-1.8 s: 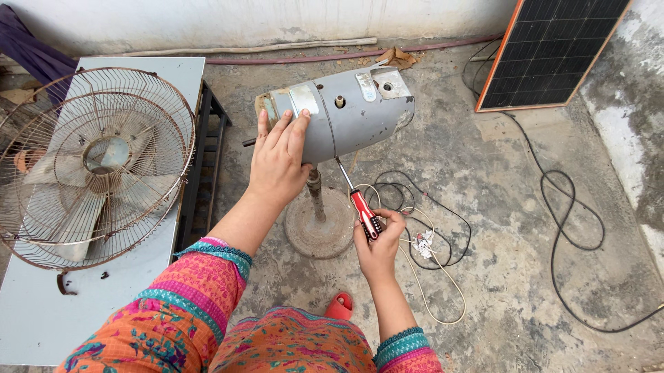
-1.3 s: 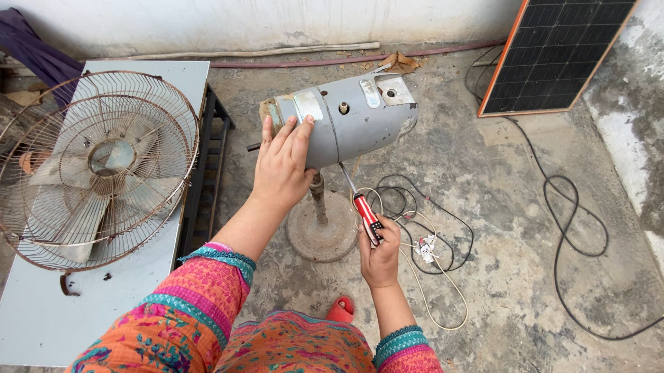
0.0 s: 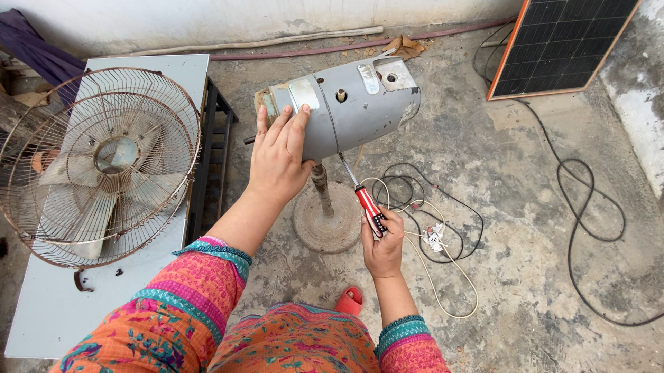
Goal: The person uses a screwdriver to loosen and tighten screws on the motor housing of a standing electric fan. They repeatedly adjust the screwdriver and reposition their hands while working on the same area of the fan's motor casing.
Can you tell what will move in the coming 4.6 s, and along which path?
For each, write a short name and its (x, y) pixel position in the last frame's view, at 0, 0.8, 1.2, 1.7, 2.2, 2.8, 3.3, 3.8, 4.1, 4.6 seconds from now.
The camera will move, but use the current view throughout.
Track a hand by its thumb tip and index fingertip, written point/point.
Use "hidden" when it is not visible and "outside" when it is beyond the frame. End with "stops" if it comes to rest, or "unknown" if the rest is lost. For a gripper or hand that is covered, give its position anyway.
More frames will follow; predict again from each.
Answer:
right hand: (363, 221)/(383, 220) (361, 221)/(384, 218) (357, 222)/(381, 218) (359, 222)/(381, 221) (360, 222)/(382, 221) (359, 220)/(381, 219) (363, 216)/(384, 211) (351, 218)/(374, 206) (355, 210)/(378, 204) (357, 203)/(379, 193)

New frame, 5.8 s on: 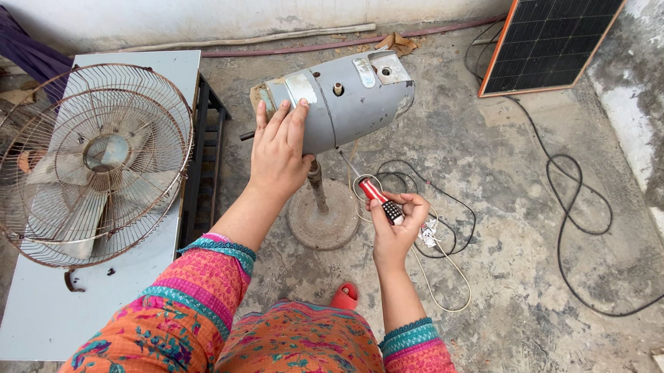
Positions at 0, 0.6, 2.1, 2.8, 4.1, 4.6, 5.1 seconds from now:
screwdriver with stars-and-stripes handle: (369, 189) (365, 186) (355, 187) stops
right hand: (375, 204)/(402, 197) (368, 206)/(396, 200) (352, 202)/(381, 195) (362, 200)/(386, 194) (364, 200)/(386, 195) (361, 200)/(385, 193) (364, 194)/(389, 191)

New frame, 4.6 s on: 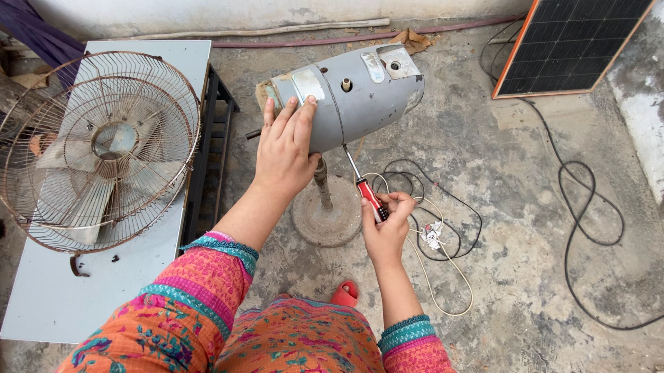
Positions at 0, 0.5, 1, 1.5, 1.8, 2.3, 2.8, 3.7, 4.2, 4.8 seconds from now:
left hand: (313, 153)/(312, 99) (314, 151)/(312, 98) (314, 157)/(309, 100) (320, 165)/(326, 65) (316, 161)/(330, 70) (315, 169)/(339, 80) (315, 168)/(337, 77) (316, 167)/(335, 74) (316, 167)/(342, 79) (316, 168)/(343, 82)

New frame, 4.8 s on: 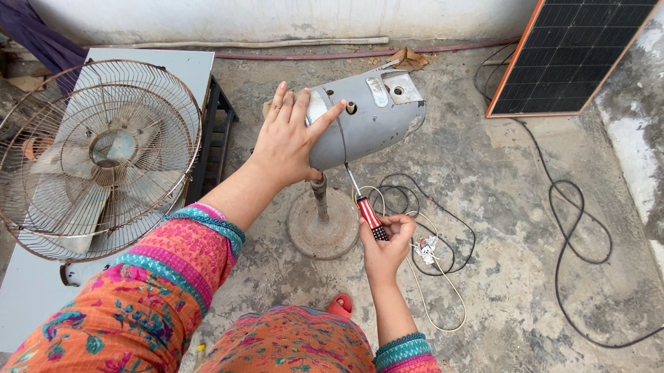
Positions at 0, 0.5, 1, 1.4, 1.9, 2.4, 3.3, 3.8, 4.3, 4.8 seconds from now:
screwdriver with stars-and-stripes handle: (364, 205) (368, 202) (365, 205) (362, 205) (366, 205) (365, 205) (367, 204) (369, 200) (368, 201) (395, 221)
grey pedestal fan motor housing: (347, 119) (346, 118) (346, 119) (346, 119) (347, 120) (347, 119) (347, 117) (344, 117) (344, 118) (346, 133)
left hand: (316, 182)/(345, 101) (315, 181)/(344, 98) (315, 181)/(346, 97) (315, 181)/(346, 98) (315, 181)/(347, 99) (315, 180)/(346, 97) (316, 180)/(347, 98) (315, 181)/(349, 102) (314, 181)/(348, 103) (294, 175)/(345, 112)
right hand: (364, 220)/(391, 216) (371, 213)/(394, 207) (367, 216)/(391, 213) (361, 219)/(391, 207) (362, 219)/(379, 220) (362, 219)/(379, 222) (364, 219)/(380, 222) (371, 215)/(410, 203) (370, 214)/(406, 204) (400, 236)/(438, 216)

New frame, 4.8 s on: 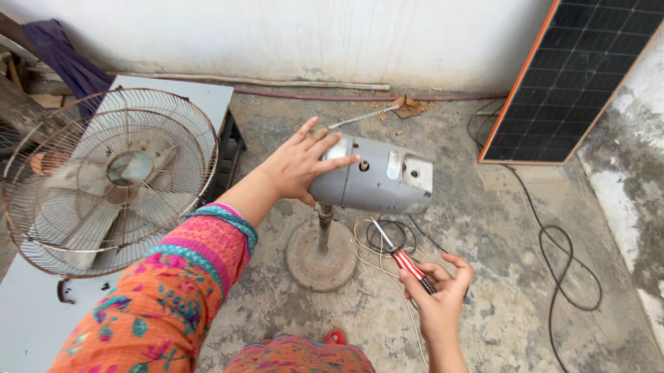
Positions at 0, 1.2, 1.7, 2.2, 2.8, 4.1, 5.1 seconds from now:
screwdriver with stars-and-stripes handle: (402, 259) (236, 249) (154, 255) (138, 256) (166, 260) (264, 162) (326, 116)
grey pedestal fan motor housing: (361, 176) (357, 190) stops
small curved metal bracket: (60, 292) (60, 292) (60, 292) (60, 292) (55, 303) (208, 187) (312, 149)
left hand: (308, 210)/(360, 157) (136, 300)/(122, 288) (42, 338)/(22, 345) (70, 328)/(48, 333) (78, 322)/(56, 324) (206, 210)/(191, 198) (310, 185)/(271, 155)
right hand: (406, 275)/(442, 257) (252, 256)/(268, 230) (165, 258)/(181, 236) (143, 257)/(158, 239) (171, 262)/(185, 244) (237, 186)/(256, 135) (329, 144)/(304, 107)

